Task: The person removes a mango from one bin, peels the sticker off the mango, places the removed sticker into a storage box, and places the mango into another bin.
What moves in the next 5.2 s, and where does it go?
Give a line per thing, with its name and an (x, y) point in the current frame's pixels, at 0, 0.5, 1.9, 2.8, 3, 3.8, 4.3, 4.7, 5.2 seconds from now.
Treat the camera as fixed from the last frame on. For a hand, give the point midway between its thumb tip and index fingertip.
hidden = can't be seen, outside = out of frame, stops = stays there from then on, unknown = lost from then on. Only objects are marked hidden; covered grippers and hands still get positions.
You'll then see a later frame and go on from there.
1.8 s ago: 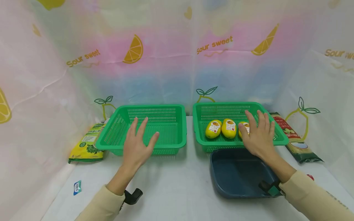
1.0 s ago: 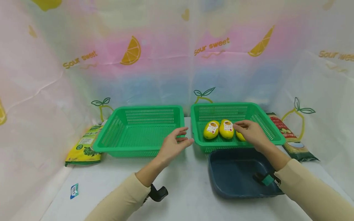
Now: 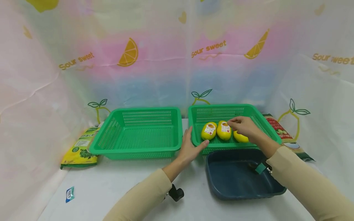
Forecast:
right hand: (226, 123) (224, 119) (217, 115) (209, 119) (208, 120) (206, 126) (203, 127) stops

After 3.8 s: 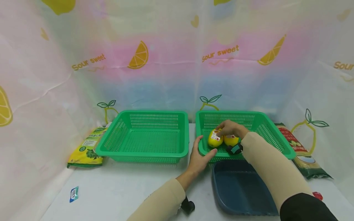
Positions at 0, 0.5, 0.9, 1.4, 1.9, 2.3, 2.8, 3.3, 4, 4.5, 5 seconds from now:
yellow mango: (216, 138) (215, 138) (214, 138) (214, 138) (217, 135) (219, 133) (223, 131) (221, 134) (205, 166) (192, 179) (186, 184)
white fruit sticker: (216, 135) (214, 135) (213, 134) (212, 134) (215, 132) (219, 129) (223, 127) (221, 130) (205, 162) (191, 177) (185, 182)
left hand: (206, 142) (206, 141) (206, 141) (206, 141) (206, 141) (206, 141) (205, 140) (199, 144) (180, 172) (171, 176) (173, 179)
right hand: (214, 132) (210, 133) (210, 133) (209, 133) (212, 130) (215, 128) (219, 125) (218, 128) (200, 158) (186, 174) (180, 180)

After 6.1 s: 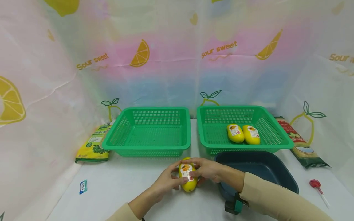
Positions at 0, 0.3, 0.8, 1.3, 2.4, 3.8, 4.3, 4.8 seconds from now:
white fruit sticker: (187, 172) (187, 172) (188, 173) (188, 172) (189, 173) (190, 172) (190, 172) (203, 161)
right hand: (182, 170) (184, 168) (185, 166) (187, 166) (188, 169) (189, 167) (190, 167) (202, 154)

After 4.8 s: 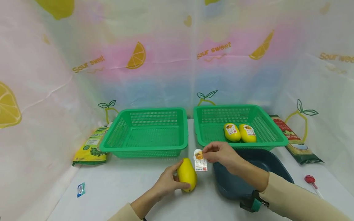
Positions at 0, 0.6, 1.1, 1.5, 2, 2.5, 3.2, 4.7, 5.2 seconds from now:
white fruit sticker: (200, 160) (227, 161) (227, 168) stops
right hand: (199, 154) (225, 157) (229, 166) (228, 167) (228, 169) (227, 171) (226, 170) (225, 167) (219, 162)

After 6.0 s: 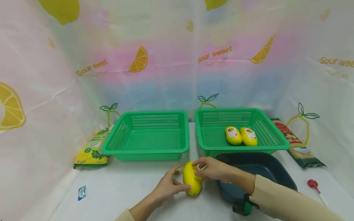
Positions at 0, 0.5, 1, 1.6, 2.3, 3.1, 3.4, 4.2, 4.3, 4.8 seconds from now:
yellow mango: (192, 179) (192, 179) (192, 179) (191, 179) (192, 178) (191, 176) (191, 177) (189, 162) (188, 157) (180, 138)
left hand: (183, 175) (171, 172) (141, 164) (103, 153) (111, 144) unknown
right hand: (190, 172) (185, 175) (185, 176) (185, 176) (184, 176) (184, 174) (184, 174) (182, 158) (181, 153) (173, 133)

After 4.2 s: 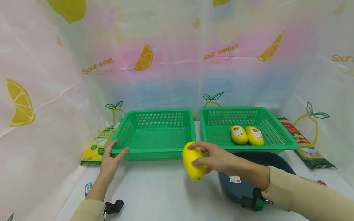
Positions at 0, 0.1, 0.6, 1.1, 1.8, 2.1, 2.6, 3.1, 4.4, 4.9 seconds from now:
yellow mango: (194, 161) (193, 156) (186, 137) (177, 126) (164, 113) (161, 111) (158, 117) (156, 122) (151, 135) (136, 135)
right hand: (187, 157) (186, 152) (178, 132) (170, 121) (158, 107) (154, 105) (151, 112) (150, 116) (143, 129) (145, 130)

